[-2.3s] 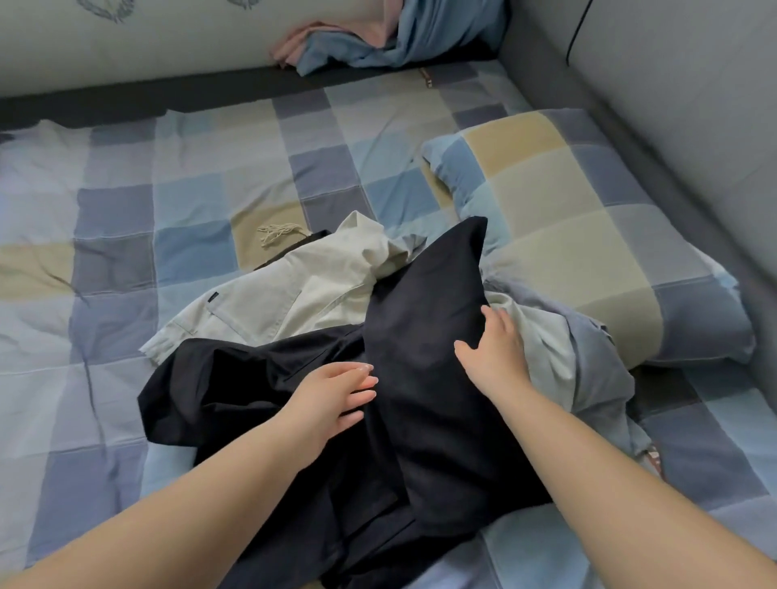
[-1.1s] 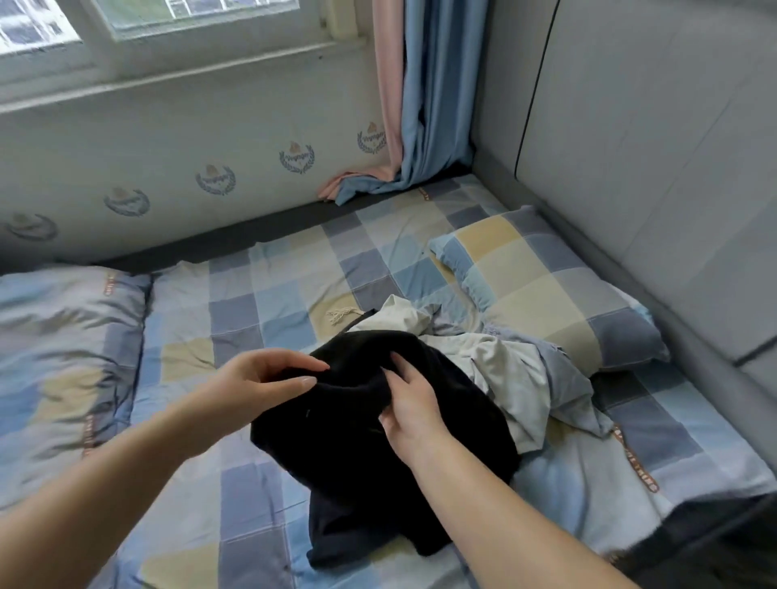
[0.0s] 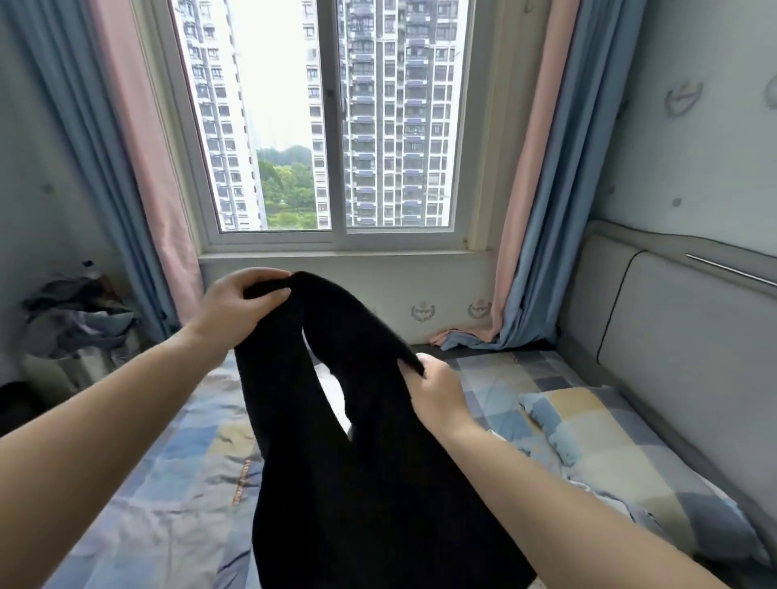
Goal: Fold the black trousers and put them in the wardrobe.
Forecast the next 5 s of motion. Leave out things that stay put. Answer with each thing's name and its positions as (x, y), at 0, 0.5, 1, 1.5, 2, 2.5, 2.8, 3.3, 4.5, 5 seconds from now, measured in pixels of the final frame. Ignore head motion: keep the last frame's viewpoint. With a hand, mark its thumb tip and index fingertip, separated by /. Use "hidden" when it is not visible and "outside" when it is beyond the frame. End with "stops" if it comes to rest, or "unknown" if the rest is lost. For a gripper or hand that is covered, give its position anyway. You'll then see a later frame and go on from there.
black trousers: (364, 468) (367, 425) (327, 395) (333, 480) (333, 473) (288, 524) (280, 540) (319, 484) (393, 397) (216, 584)
left hand: (289, 291)/(294, 274) (319, 436)/(319, 400) (292, 398)/(288, 371) (296, 337)/(301, 331) (325, 583)/(280, 410) (240, 473)/(226, 442) (238, 470)/(236, 444) (120, 424)/(117, 412) (219, 392)/(203, 409) outside
right hand: (398, 356)/(403, 385) (364, 243)/(357, 244) (339, 221)/(333, 217) (315, 465)/(321, 367) (312, 396)/(299, 387) (221, 573)/(261, 457) (243, 537)/(266, 451) (411, 283)/(406, 296) (396, 202)/(388, 196) (179, 417)/(174, 412)

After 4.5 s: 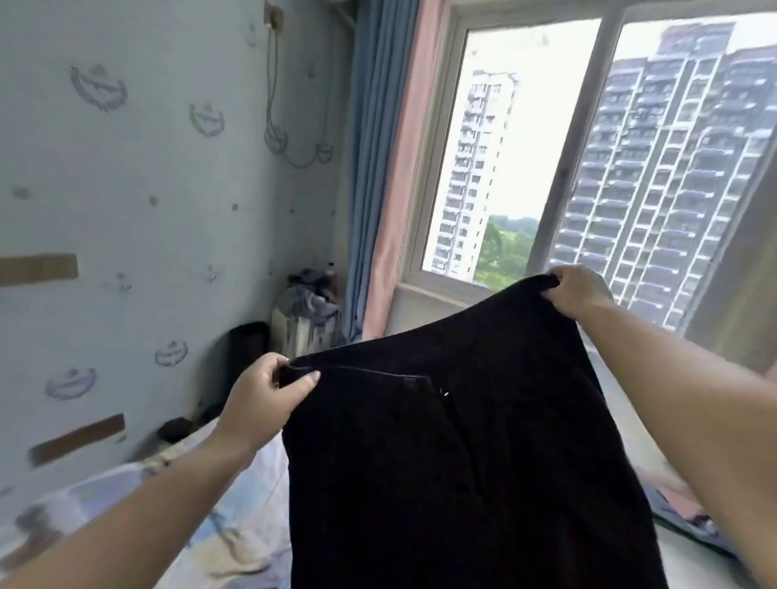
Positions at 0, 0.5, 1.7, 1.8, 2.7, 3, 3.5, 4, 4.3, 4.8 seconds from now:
black trousers: (474, 486) (280, 557) outside outside outside outside outside outside outside outside
left hand: (319, 376)/(305, 382) (157, 455)/(143, 467) (147, 517)/(161, 513) (144, 514)/(160, 514) (220, 565)/(234, 561) outside outside outside outside outside
right hand: (547, 289)/(543, 282) (317, 400)/(316, 396) (166, 539)/(173, 522) (172, 532)/(181, 514) (242, 588)/(252, 575) outside outside outside outside outside

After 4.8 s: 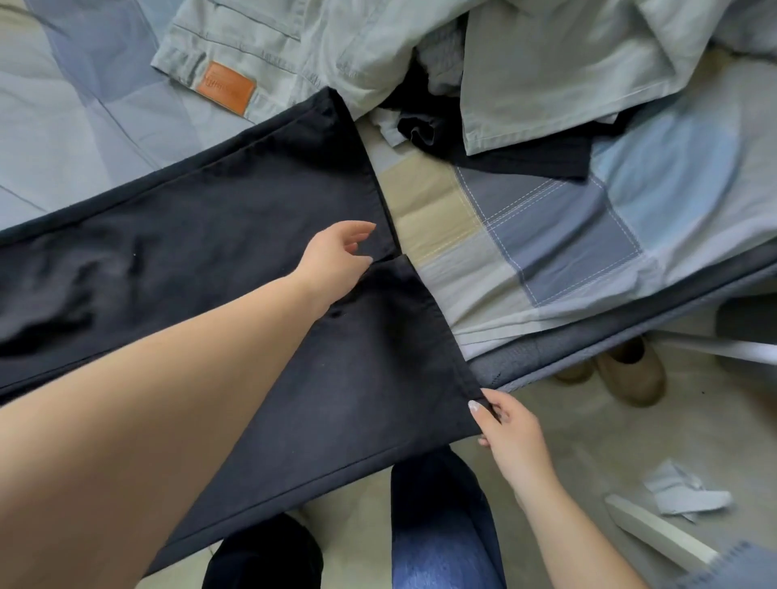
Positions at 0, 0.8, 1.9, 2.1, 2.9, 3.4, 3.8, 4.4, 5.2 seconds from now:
black trousers: (170, 316) outside outside outside (45, 334) (92, 314) (115, 292) (115, 292) (163, 292)
left hand: (363, 259)/(373, 223) outside outside outside outside outside outside (239, 370)/(237, 361) (280, 345)/(297, 344)
right hand: (472, 403)/(473, 388) (42, 583)/(81, 562) outside outside outside outside outside (361, 369)/(362, 361) (364, 278)/(375, 267)

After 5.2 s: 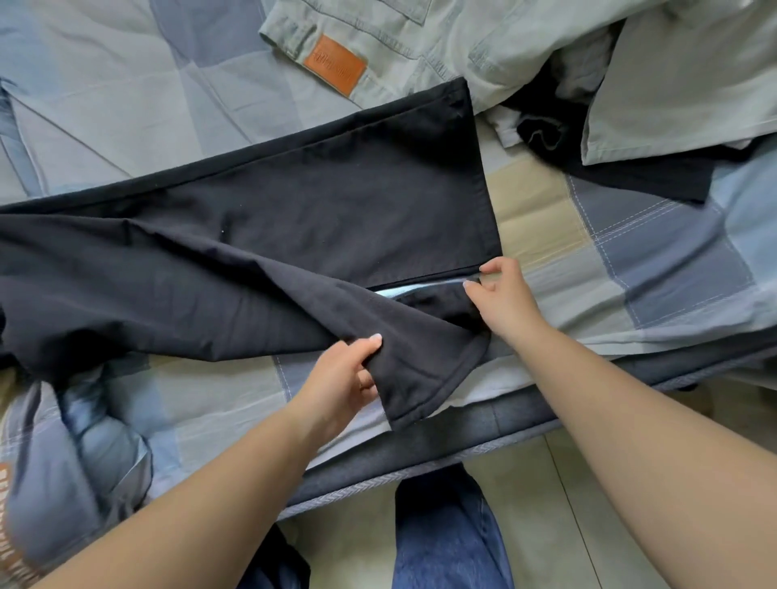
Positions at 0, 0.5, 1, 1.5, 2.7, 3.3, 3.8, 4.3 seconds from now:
black trousers: (218, 267) (315, 220) (280, 205) (260, 263) (157, 283) (137, 285) (124, 296) (127, 308)
left hand: (382, 340)/(392, 339) (394, 62)/(401, 68) (420, 180)/(411, 170) (371, 316)/(386, 272) outside outside outside outside
right hand: (466, 278)/(477, 268) (489, 274)/(482, 268) (500, 237)/(497, 260) (568, 259)/(575, 251) outside/(26, 441) outside outside/(8, 484) (16, 443)/(34, 485)

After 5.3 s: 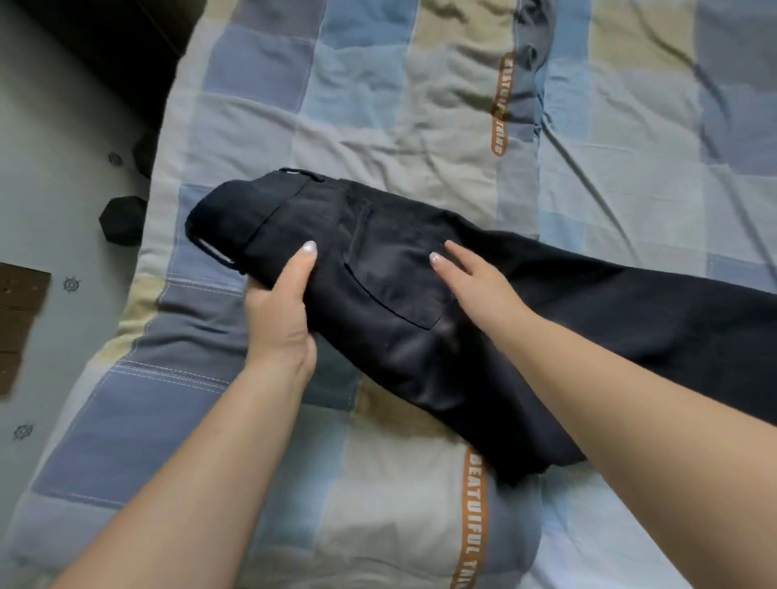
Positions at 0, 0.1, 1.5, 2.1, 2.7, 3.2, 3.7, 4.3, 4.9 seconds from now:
black trousers: (474, 340) (500, 345) outside outside outside outside outside outside outside
left hand: (312, 245)/(297, 231) (389, 241)/(379, 211) outside outside (689, 372)/(643, 330) (760, 391)/(719, 361) outside outside outside
right hand: (429, 252)/(442, 238) (455, 196)/(446, 204) outside outside outside outside outside outside outside

